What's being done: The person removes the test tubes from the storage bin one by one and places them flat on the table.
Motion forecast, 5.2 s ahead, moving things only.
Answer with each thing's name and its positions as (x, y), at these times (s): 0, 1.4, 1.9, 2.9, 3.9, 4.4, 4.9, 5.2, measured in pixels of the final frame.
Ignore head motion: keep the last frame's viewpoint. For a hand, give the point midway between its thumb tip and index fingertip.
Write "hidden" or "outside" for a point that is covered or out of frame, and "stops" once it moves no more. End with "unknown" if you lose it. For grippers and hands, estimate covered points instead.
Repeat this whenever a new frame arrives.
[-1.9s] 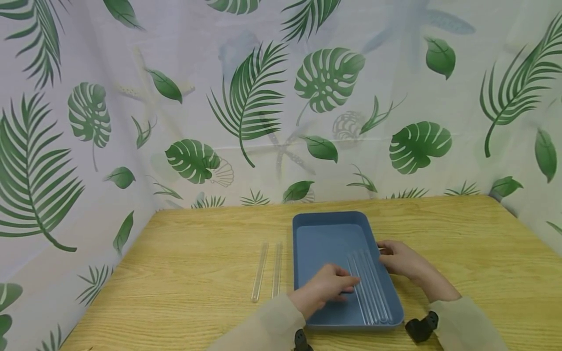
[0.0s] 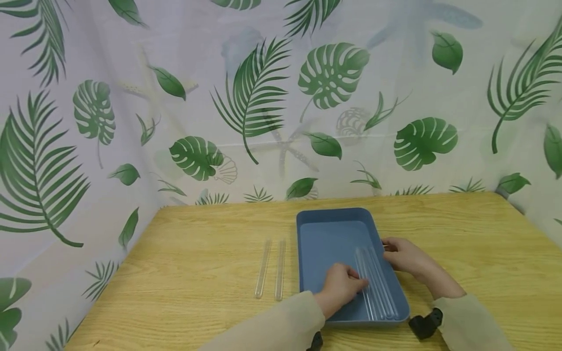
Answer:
clear glass test tube: (364, 283) (355, 260) (343, 251) (298, 251) (254, 254) (243, 258) (244, 260) (246, 262)
left hand: (366, 272) (359, 249) (349, 240) (305, 240) (266, 243) (257, 247) (258, 250) (260, 251)

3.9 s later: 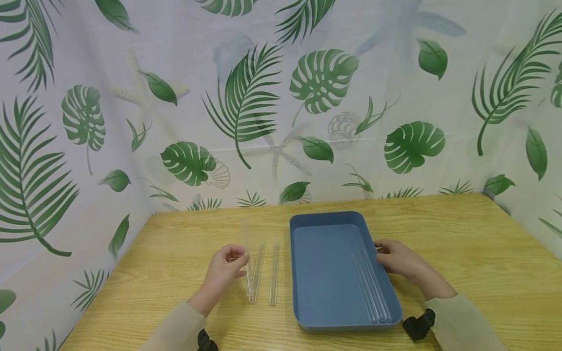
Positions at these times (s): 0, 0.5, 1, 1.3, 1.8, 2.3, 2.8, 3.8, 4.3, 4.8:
clear glass test tube: (248, 258) (236, 263) (238, 264) (240, 266) (242, 272) stops
left hand: (259, 247) (250, 252) (251, 254) (253, 256) (256, 260) (256, 261) (256, 260) (255, 261) (254, 259) (256, 249)

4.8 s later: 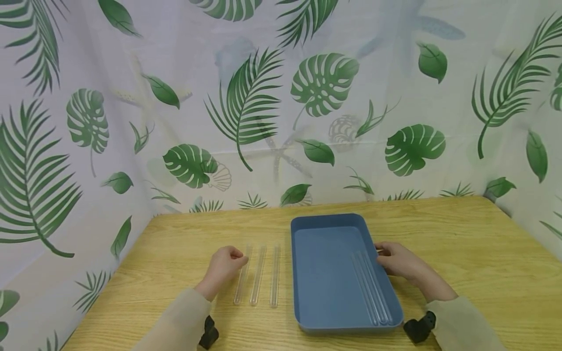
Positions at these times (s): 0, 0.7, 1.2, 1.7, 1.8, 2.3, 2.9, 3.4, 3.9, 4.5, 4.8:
left hand: (257, 251) (290, 245) (316, 243) (335, 245) (338, 244) (349, 253) (351, 258) (356, 263) (359, 263) (363, 262) (367, 270)

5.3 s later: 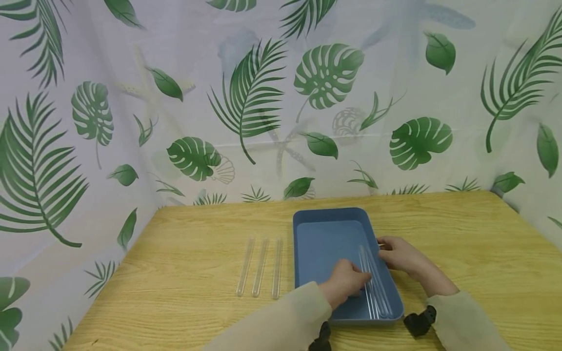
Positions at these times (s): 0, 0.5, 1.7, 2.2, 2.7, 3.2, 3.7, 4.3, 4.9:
clear glass test tube: (369, 282) (369, 281) (353, 249) (347, 250) (335, 252) (303, 251) (277, 249) (247, 250) (232, 255)
left hand: (369, 270) (369, 271) (358, 237) (353, 239) (340, 239) (312, 238) (287, 235) (260, 239) (248, 243)

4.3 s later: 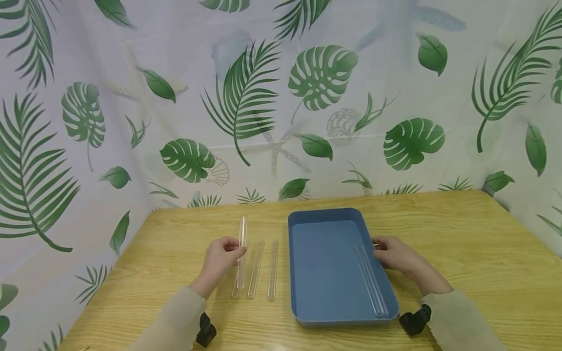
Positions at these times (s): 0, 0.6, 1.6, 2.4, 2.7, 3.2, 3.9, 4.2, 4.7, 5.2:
clear glass test tube: (242, 253) (228, 258) (225, 268) stops
left hand: (256, 241) (244, 245) (240, 256) (240, 256) (239, 256) (238, 257) (240, 242) (251, 239) (285, 238) (312, 241)

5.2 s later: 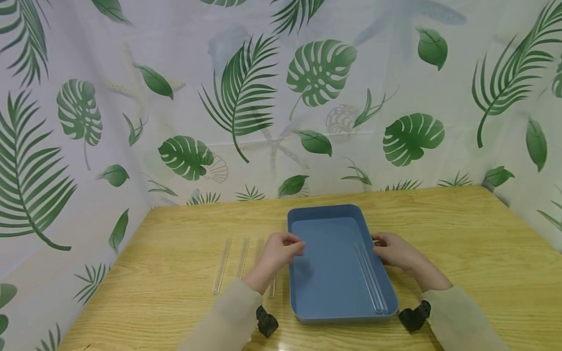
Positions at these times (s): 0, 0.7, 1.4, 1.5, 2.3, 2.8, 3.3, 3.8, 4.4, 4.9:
clear glass test tube: (367, 278) (367, 278) (367, 278) (367, 278) (367, 276) (370, 275) (371, 275) (369, 273) (362, 264) (349, 259)
left hand: (311, 237) (343, 250) (360, 259) (361, 259) (366, 258) (370, 258) (370, 264) (370, 262) (364, 251) (353, 247)

